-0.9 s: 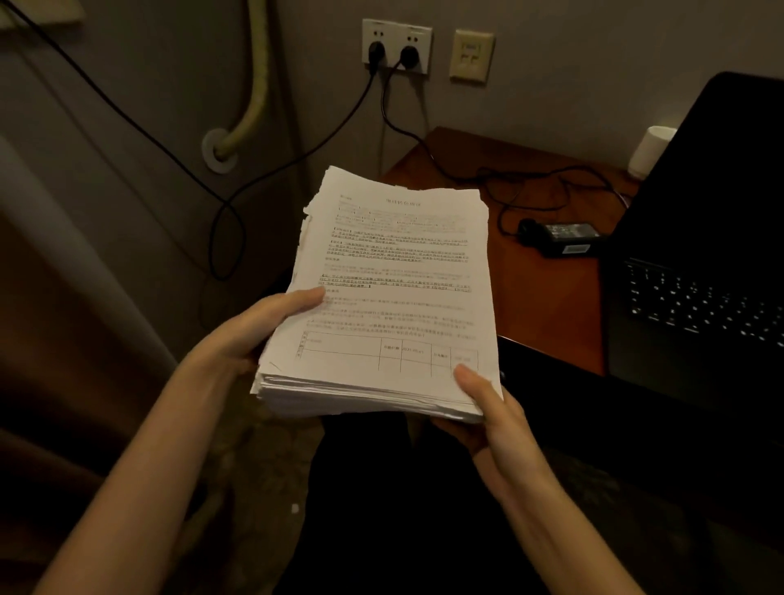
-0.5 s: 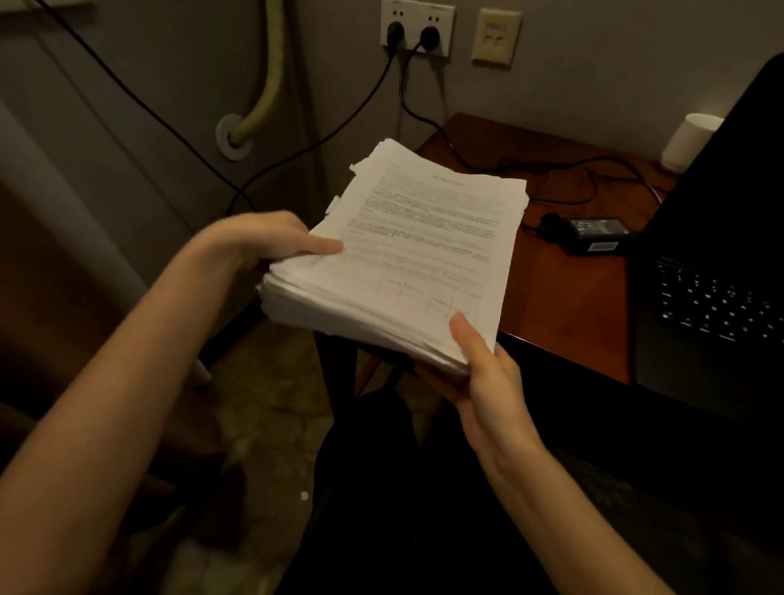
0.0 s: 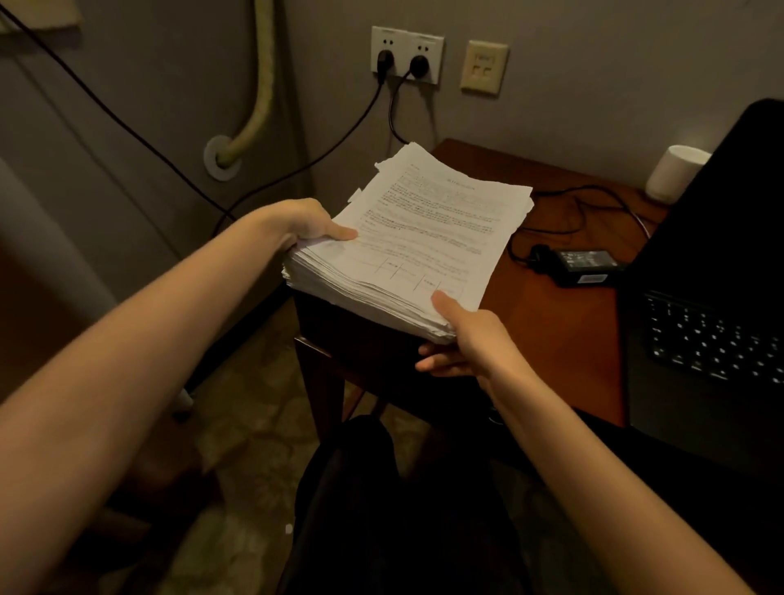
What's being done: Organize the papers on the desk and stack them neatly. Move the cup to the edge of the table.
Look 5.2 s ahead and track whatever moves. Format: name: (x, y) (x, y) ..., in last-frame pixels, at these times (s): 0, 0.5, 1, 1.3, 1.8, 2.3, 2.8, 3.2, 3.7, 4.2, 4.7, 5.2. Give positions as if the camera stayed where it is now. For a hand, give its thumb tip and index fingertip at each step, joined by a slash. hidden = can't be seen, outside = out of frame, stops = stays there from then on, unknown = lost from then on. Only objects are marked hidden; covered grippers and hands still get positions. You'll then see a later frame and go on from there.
stack of printed papers: (414, 239) (407, 239) (393, 260) (388, 274) (386, 252) (386, 252) (386, 252) (386, 252) (386, 252) hidden hidden hidden
white ceramic mug: (675, 173) (675, 173) (675, 173) (675, 173) (675, 173) (675, 173) (675, 173) (696, 174) outside outside outside outside
left hand: (359, 241)/(330, 249) (373, 225)/(371, 181) (478, 248)/(465, 207) (465, 237)/(462, 207) (662, 64)/(636, 88) (747, 49)/(720, 62) (644, 168)/(642, 163) (668, 176)/(678, 162) outside outside outside outside
right hand: (433, 292)/(436, 314) (486, 268)/(489, 314) (492, 222)/(512, 209) (482, 232)/(500, 210) outside/(705, 6) outside (732, 168)/(725, 176) (733, 188)/(731, 183) outside outside outside outside

